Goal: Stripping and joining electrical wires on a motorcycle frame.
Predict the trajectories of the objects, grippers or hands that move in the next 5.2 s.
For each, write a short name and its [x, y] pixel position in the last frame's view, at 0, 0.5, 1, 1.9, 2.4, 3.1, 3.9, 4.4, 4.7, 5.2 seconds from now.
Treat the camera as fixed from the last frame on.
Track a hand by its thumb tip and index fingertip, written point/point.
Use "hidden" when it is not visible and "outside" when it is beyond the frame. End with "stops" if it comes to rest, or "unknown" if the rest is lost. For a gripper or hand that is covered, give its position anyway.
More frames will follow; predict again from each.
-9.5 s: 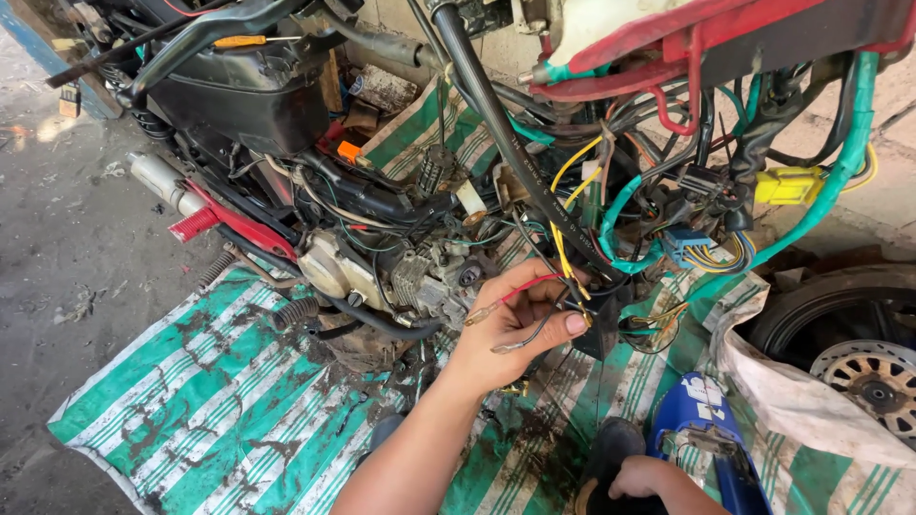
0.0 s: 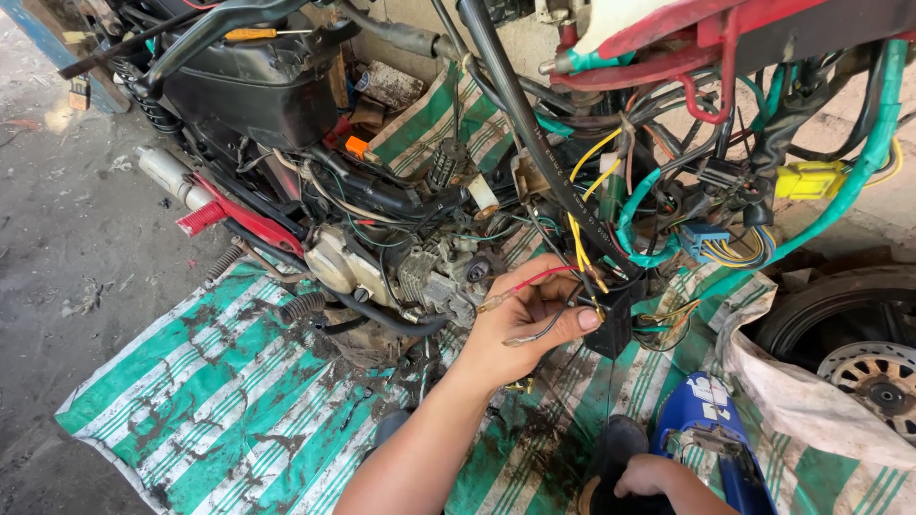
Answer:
bundle of yellow, red and black wires: [580, 270] [591, 277] [591, 275] [597, 275] [599, 275] [603, 273] [591, 273] [583, 270] [576, 269] [585, 273]
small black electrical module: [611, 326] [618, 328] [600, 337] [585, 337] [584, 336] [583, 339] [583, 341] [580, 343] [578, 348] [576, 334]
left hand: [595, 312]/[596, 279] [606, 322]/[587, 295] [594, 316]/[591, 281] [591, 308]/[581, 291] [586, 308]/[578, 285] [586, 307]/[579, 287] [588, 305]/[590, 284] [587, 310]/[593, 293] [575, 318]/[590, 283] [542, 325]/[551, 265]
right hand: outside [633, 420]/[635, 411] [605, 323]/[616, 303] [627, 330]/[616, 283] [636, 328]/[607, 299] [644, 327]/[604, 297] [621, 326]/[607, 297] [620, 323]/[593, 290] [592, 323]/[581, 280] [619, 314]/[610, 292]

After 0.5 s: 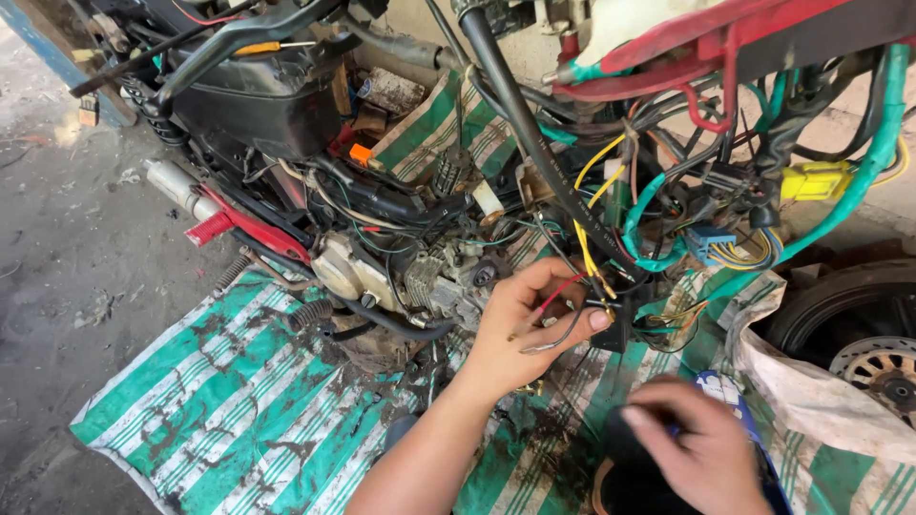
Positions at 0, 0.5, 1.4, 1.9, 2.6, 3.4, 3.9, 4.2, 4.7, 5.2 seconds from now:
small black electrical module: [614, 328] [596, 336] [581, 337] [580, 336] [579, 338] [580, 340] [576, 342] [574, 347] [572, 334] hidden
left hand: [602, 321]/[583, 295] [590, 316]/[587, 281] [587, 308]/[577, 291] [582, 308]/[573, 285] [582, 307]/[575, 288] [584, 305]/[585, 284] [582, 310]/[588, 293] [571, 318]/[586, 283] [539, 325]/[547, 266] [597, 335]/[581, 332]
right hand: [632, 419]/[633, 410] [600, 322]/[611, 302] [622, 329]/[611, 283] [630, 327]/[602, 298] [638, 325]/[598, 296] [617, 325]/[602, 297] [616, 322]/[589, 290] [588, 322]/[576, 281] [614, 313]/[604, 291] [612, 329]/[609, 313]

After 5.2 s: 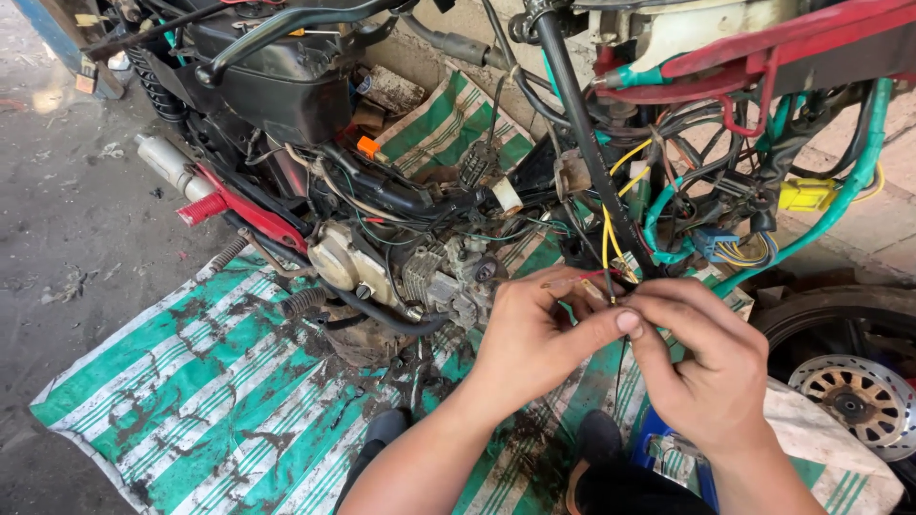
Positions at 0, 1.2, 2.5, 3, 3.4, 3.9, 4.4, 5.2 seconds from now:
bundle of yellow, red and black wires: [605, 270] [598, 266] [612, 261] [612, 255] [613, 255] [611, 257] [610, 255] [605, 251]
left hand: [625, 323]/[608, 321] [585, 289]/[596, 279] [596, 287]/[607, 265] [608, 261]/[620, 252] [614, 260]/[619, 257] [613, 259]/[617, 255] [615, 258]/[615, 257] [606, 257]/[609, 263]
right hand: [632, 322]/[630, 307] [703, 292]/[704, 276] [653, 313]/[653, 297] [647, 309]/[628, 300] [648, 307]/[636, 303] [640, 305]/[633, 304] [638, 303]/[630, 304] [630, 300]/[619, 297]

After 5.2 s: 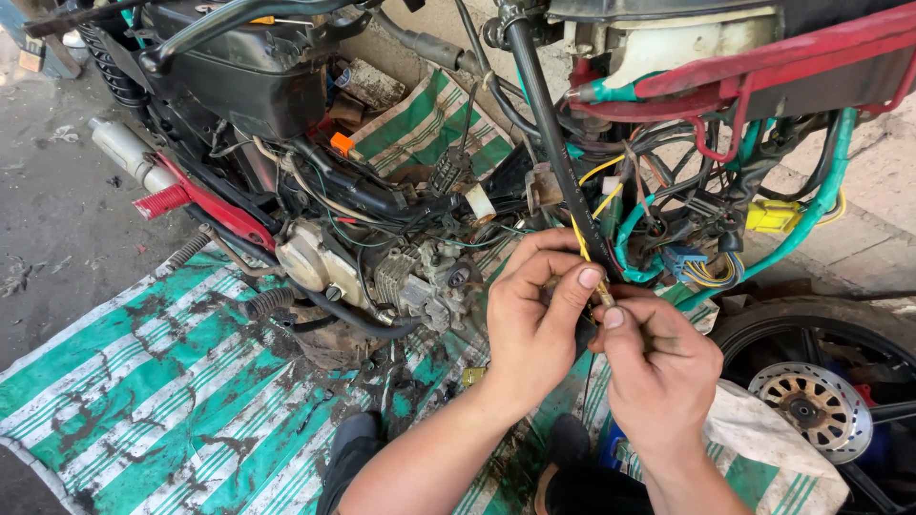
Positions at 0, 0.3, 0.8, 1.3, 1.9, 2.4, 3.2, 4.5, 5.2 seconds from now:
bundle of yellow, red and black wires: [591, 267] [590, 267] [588, 264] [588, 265] [585, 265] [584, 265] [586, 266] [574, 273] [580, 275]
small black electrical module: [584, 333] [586, 332] [581, 335] [583, 335] [583, 334] [582, 332] [581, 330] [552, 320] [562, 326]
left hand: [593, 275]/[596, 280] [592, 272]/[593, 287] [588, 270]/[593, 284] [588, 271]/[593, 284] [587, 271]/[595, 282] [584, 268]/[591, 280] [590, 274]/[591, 285] [552, 275]/[571, 279] [577, 284]/[578, 289]
right hand: [614, 317]/[604, 314] [613, 314]/[601, 306] [614, 311]/[602, 307] [613, 310]/[606, 305] [615, 311]/[605, 308] [612, 309]/[605, 307] [610, 310]/[602, 306] [572, 323]/[587, 309] [591, 317]/[604, 317]

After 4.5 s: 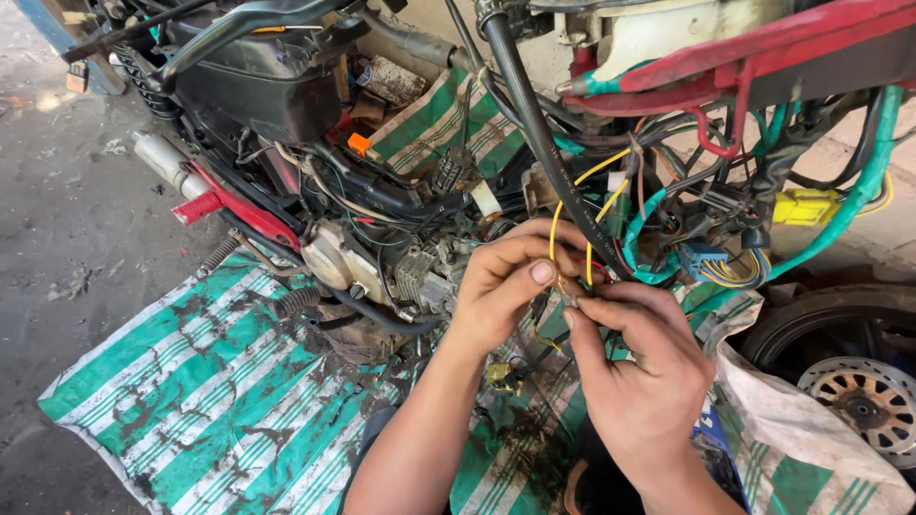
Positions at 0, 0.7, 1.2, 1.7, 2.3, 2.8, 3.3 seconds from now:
bundle of yellow, red and black wires: [572, 267] [579, 269] [579, 267] [575, 271] [582, 272] stops
small black electrical module: [551, 316] [560, 323] [564, 327] [574, 337] [582, 329] [594, 340] [589, 348]
left hand: [549, 270]/[570, 273] [576, 279]/[578, 283] [575, 272]/[578, 282] [558, 257]/[571, 250] [538, 303]/[571, 264] [584, 319]/[577, 268] [590, 330]/[582, 273]
right hand: [573, 319]/[587, 305] [592, 313]/[603, 313] [591, 317]/[606, 321] [592, 337]/[614, 347] [706, 318]/[711, 309] [689, 323]/[689, 294] [609, 307]/[618, 284]

